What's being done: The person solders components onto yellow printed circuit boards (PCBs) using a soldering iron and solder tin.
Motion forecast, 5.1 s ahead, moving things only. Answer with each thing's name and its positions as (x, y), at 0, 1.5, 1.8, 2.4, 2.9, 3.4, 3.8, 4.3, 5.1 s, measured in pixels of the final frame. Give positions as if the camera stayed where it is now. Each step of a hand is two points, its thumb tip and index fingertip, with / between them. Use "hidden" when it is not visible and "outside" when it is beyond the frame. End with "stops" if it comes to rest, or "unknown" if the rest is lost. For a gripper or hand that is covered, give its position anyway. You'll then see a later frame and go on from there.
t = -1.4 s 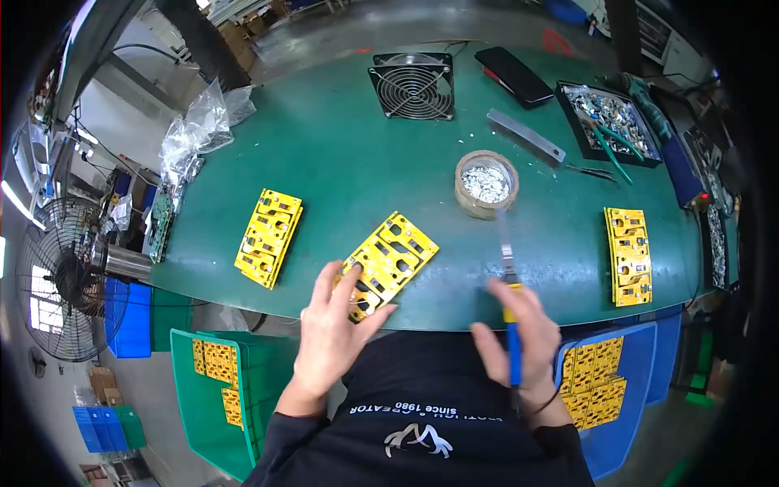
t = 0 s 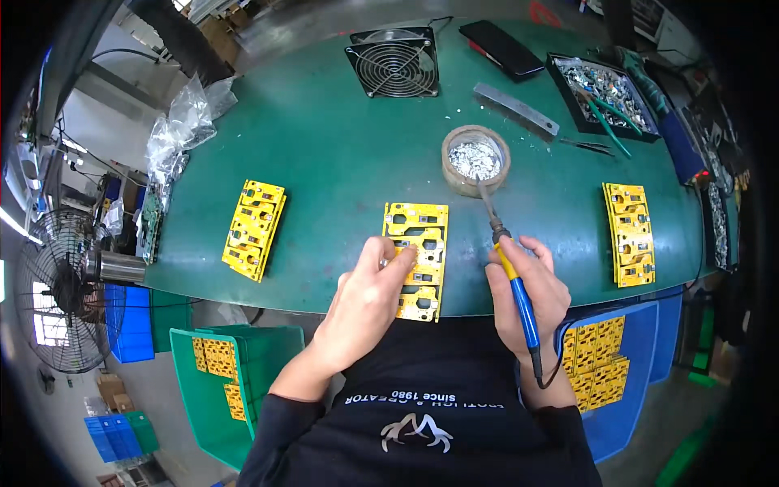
blue and yellow soldering iron: (510, 270) (480, 315) (478, 316) (509, 300) (509, 275) (466, 280) (461, 276) (497, 280) (478, 328)
yellow circuit board panel: (414, 262) (414, 262) (413, 263) (412, 259) (396, 227) stops
left hand: (405, 272)/(413, 251) (406, 276)/(411, 255) (391, 292)/(409, 252) (392, 295)/(406, 249) (386, 240)/(384, 230) (390, 233)/(390, 228) (391, 232)/(390, 226) (388, 237)/(386, 229) (399, 293)/(399, 281)
right hand: (490, 267)/(502, 240) (462, 307)/(463, 292) (460, 311)/(461, 294) (490, 291)/(493, 273) (488, 269)/(497, 245) (442, 273)/(446, 251) (440, 269)/(442, 250) (470, 265)/(475, 245) (457, 320)/(456, 305)

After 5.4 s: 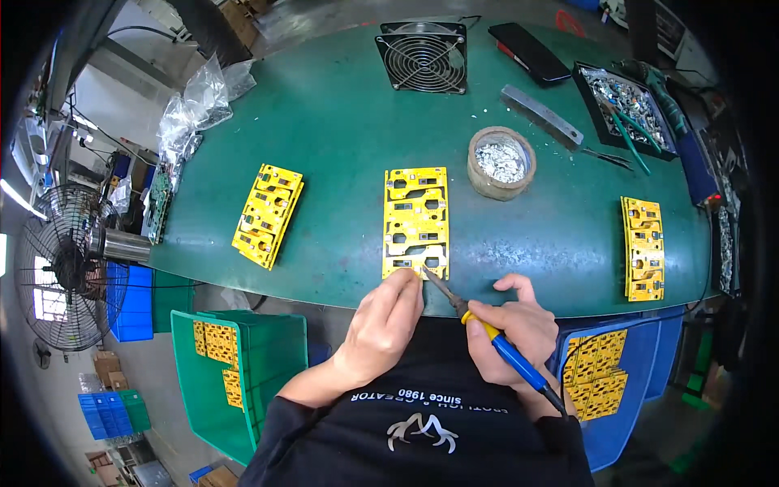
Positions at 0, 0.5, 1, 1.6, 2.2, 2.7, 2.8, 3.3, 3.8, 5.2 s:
blue and yellow soldering iron: (491, 330) (488, 333) (484, 336) (543, 269) (538, 275) (543, 277) (532, 299) (500, 320) (500, 316) (541, 263)
yellow circuit board panel: (416, 223) (415, 223) (415, 222) (411, 239) (425, 256) stops
small coil of solder wire: hidden hidden hidden hidden hidden (379, 269) (384, 268) (406, 264) (413, 258) (392, 258)
left hand: (414, 291)/(417, 279) (410, 288)/(414, 271) (390, 301)/(410, 265) (437, 316)/(444, 293) (388, 256)/(384, 237) (390, 271)/(384, 264) (396, 267)/(396, 263) (422, 276)/(426, 260) (424, 279)/(428, 257) (407, 277)/(415, 249)
right hand: (470, 323)/(471, 308) (467, 322)/(468, 310) (465, 327)/(465, 313) (524, 257)/(538, 231) (515, 267)/(532, 239) (523, 259)/(538, 233) (512, 280)/(523, 256) (484, 309)/(481, 290) (479, 303)/(480, 289) (526, 251)/(539, 227)

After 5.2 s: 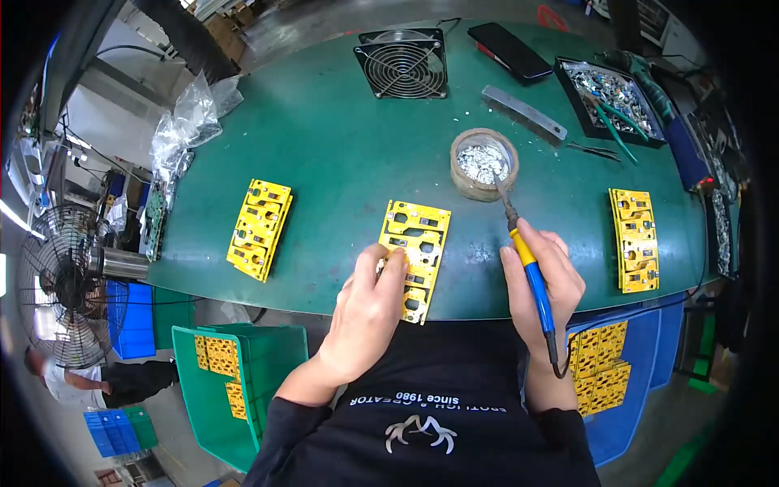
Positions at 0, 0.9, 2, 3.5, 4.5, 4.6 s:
blue and yellow soldering iron: (528, 261) (480, 313) (529, 256) (472, 336) (468, 341) (475, 340)
yellow circuit board panel: (413, 261) (412, 260) (411, 259) (402, 228) stops
left hand: (397, 282)/(402, 254) (410, 272)/(410, 260) (401, 322)/(394, 292) (399, 295)/(398, 280) (380, 303)/(398, 269) (379, 303)/(398, 269)
right hand: (512, 250)/(524, 225) (456, 302)/(463, 285) (508, 248)/(524, 216) (449, 324)/(452, 308) (447, 331)/(450, 315) (453, 331)/(456, 314)

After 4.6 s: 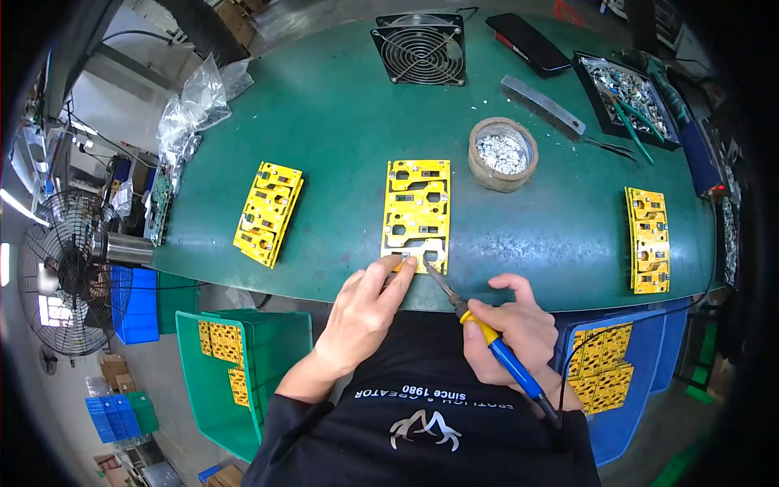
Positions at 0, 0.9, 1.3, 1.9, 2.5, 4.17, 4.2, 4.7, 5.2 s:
blue and yellow soldering iron: (489, 335) (501, 328) (496, 324) (507, 325) (487, 271) (666, 295) (665, 295) (662, 293) (664, 300)
yellow circuit board panel: (416, 215) (416, 217) (416, 217) (416, 217) (438, 224) (661, 236) stops
left hand: (391, 293)/(412, 259) (415, 285)/(414, 276) (415, 284)/(416, 279) (415, 286)/(413, 282) (407, 293)/(406, 290) (257, 238)/(235, 219) (258, 238)/(236, 220) (257, 236)/(237, 218) (280, 240)/(250, 223)
right hand: (467, 324)/(471, 308) (481, 317)/(478, 303) (476, 313)/(473, 301) (483, 314)/(480, 300) (446, 283)/(470, 230) (640, 272)/(681, 262) (640, 271)/(680, 260) (639, 271)/(680, 256) (645, 284)/(679, 264)

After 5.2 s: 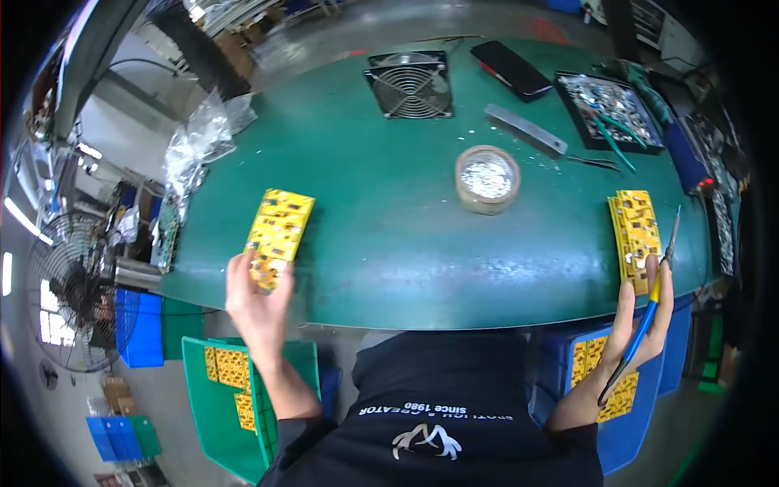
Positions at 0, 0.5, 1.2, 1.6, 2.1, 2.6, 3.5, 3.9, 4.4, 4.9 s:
blue and yellow soldering iron: (654, 298) (475, 307) (516, 274) (513, 285) (517, 294) (500, 313) (489, 321) (509, 314) (523, 285) (491, 342)
yellow circuit board panel: (278, 237) (411, 267) (424, 269) (423, 267) (423, 267) (424, 267) (423, 267) (423, 267) (416, 240) (416, 241)
left hand: (283, 268)/(255, 253) (407, 327)/(379, 285) (406, 277)/(409, 266) (414, 280)/(419, 262) (421, 278)/(419, 263) (422, 279)/(422, 265) (412, 288)/(420, 262) (405, 301)/(419, 257) (402, 258)/(402, 243) (409, 304)/(412, 292)
right hand: (633, 286)/(666, 261) (447, 321)/(457, 279) (496, 268)/(508, 238) (491, 282)/(504, 254) (492, 286)/(504, 260) (477, 301)/(479, 288) (463, 311)/(471, 298) (488, 300)/(493, 283) (502, 274)/(515, 247) (471, 332)/(472, 319)

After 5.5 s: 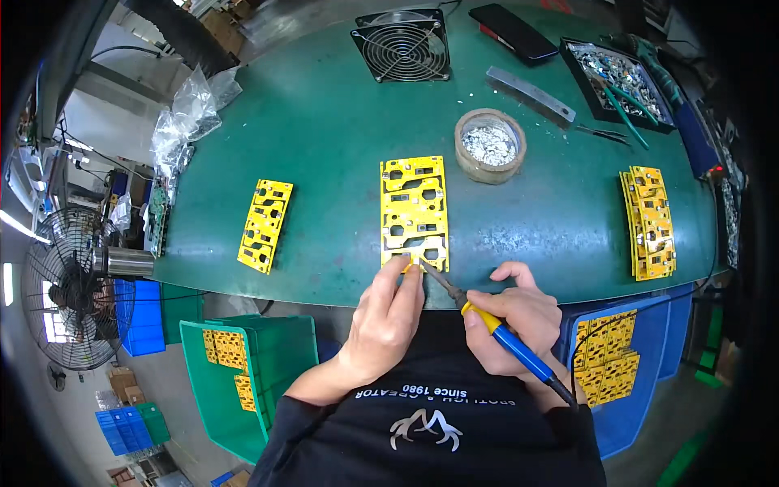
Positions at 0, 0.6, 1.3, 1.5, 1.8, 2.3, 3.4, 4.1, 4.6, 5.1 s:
blue and yellow soldering iron: (493, 324) (491, 332) (533, 309) (539, 302) (540, 301) (546, 284) (533, 270) (523, 302) (512, 307) (509, 305)
yellow circuit board panel: (414, 213) (415, 212) (416, 224) (422, 242) (429, 245) (407, 248) (430, 253) stops
small coil of solder wire: hidden hidden hidden hidden hidden (360, 248) hidden hidden (418, 252) (419, 251)
left hand: (412, 282)/(416, 267) (391, 296)/(412, 255) (407, 308)/(430, 273) (430, 301)/(453, 276) (412, 223)/(424, 199) (370, 248)/(363, 239) (422, 272)/(428, 245) (424, 268)/(427, 256) stops
right hand: (473, 313)/(474, 298) (468, 320)/(471, 305) (508, 294)/(516, 275) (515, 287)/(525, 270) (517, 285)/(525, 268) (521, 268)/(530, 247) (510, 259)/(523, 232) (502, 285)/(507, 265) (492, 295)/(492, 279) (487, 292)/(490, 280)

